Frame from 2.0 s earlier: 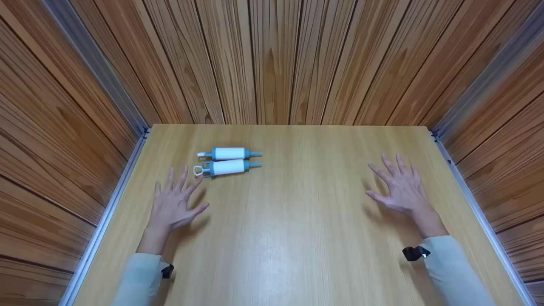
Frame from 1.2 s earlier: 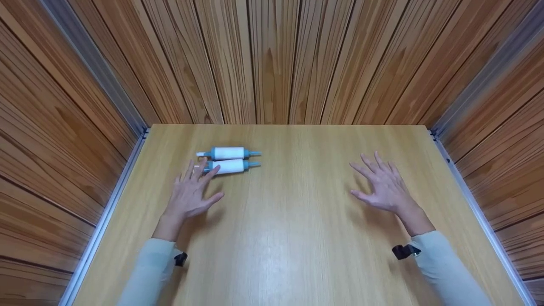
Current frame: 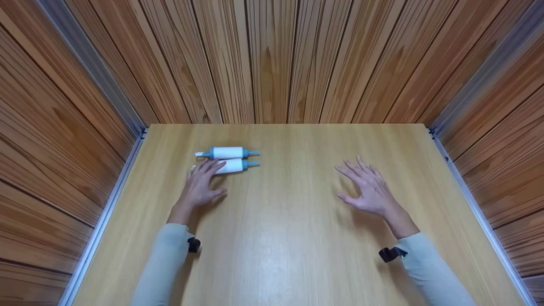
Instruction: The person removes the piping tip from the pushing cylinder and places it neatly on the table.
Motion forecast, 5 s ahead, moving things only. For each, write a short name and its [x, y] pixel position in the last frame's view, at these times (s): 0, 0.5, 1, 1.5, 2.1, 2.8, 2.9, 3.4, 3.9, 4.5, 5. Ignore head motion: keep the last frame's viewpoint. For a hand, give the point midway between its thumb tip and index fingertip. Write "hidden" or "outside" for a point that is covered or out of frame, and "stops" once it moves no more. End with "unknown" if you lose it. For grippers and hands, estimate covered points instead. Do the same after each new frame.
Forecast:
white icing syringe cylinder with plunger: [227, 166] [227, 168] [227, 169] [229, 168] [229, 170] [232, 172] [234, 172] [243, 173] [254, 172] [268, 176] [276, 176]
blue piping tip: [250, 164] [250, 163] [250, 163] [250, 159] [250, 161] [254, 165] [257, 165] [268, 168] [278, 168] [296, 175] [305, 175]
left hand: [230, 176] [227, 173] [228, 174] [225, 174] [224, 175] [227, 176] [228, 177] [238, 177] [248, 176] [261, 180] [268, 181]
right hand: [341, 182] [340, 183] [341, 181] [344, 177] [346, 175] [347, 170] [347, 171] [339, 172] [329, 174] [325, 174] [320, 174]

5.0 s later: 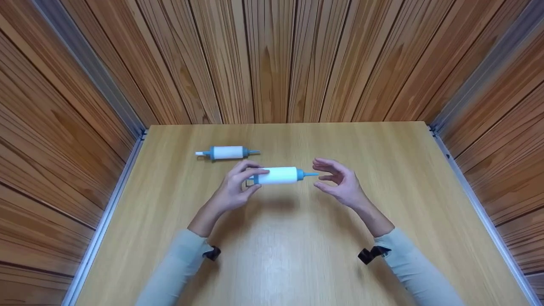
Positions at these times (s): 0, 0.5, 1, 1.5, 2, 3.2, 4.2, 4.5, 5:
white icing syringe cylinder with plunger: [276, 175] [282, 170] [286, 174] [286, 176] [286, 179] [288, 183] stops
blue piping tip: [306, 174] [313, 169] [318, 173] [317, 175] [318, 178] [320, 180] stops
left hand: [269, 180] [273, 176] [277, 179] [277, 182] [276, 186] [277, 190] stops
right hand: [320, 173] [322, 171] [318, 175] [317, 176] [317, 179] stops

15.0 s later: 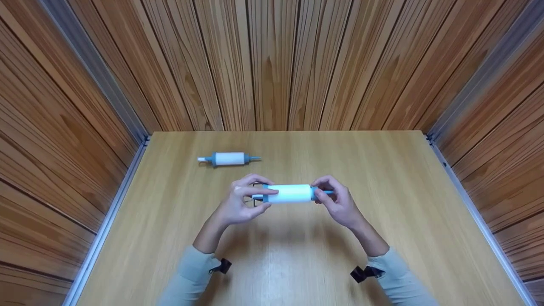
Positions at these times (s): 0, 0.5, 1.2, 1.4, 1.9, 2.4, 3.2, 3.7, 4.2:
white icing syringe cylinder with plunger: [288, 193] [289, 193] [289, 193] [289, 192] [289, 192] [289, 191] [287, 189] [282, 189] [283, 182]
left hand: [279, 200] [279, 199] [279, 199] [279, 199] [279, 198] [279, 197] [277, 195] [273, 195] [273, 188]
right hand: [318, 190] [318, 191] [319, 190] [319, 191] [320, 189] [319, 190] [325, 188] stops

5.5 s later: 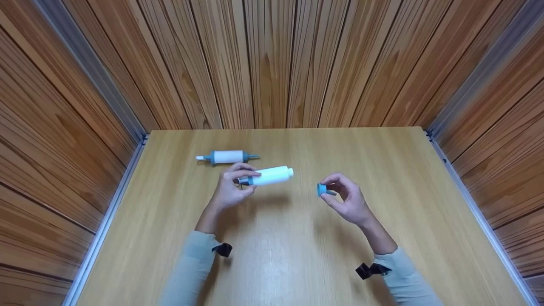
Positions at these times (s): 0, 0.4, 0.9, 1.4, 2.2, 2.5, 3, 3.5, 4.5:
white icing syringe cylinder with plunger: [270, 176] [268, 178] [266, 183] [266, 188] stops

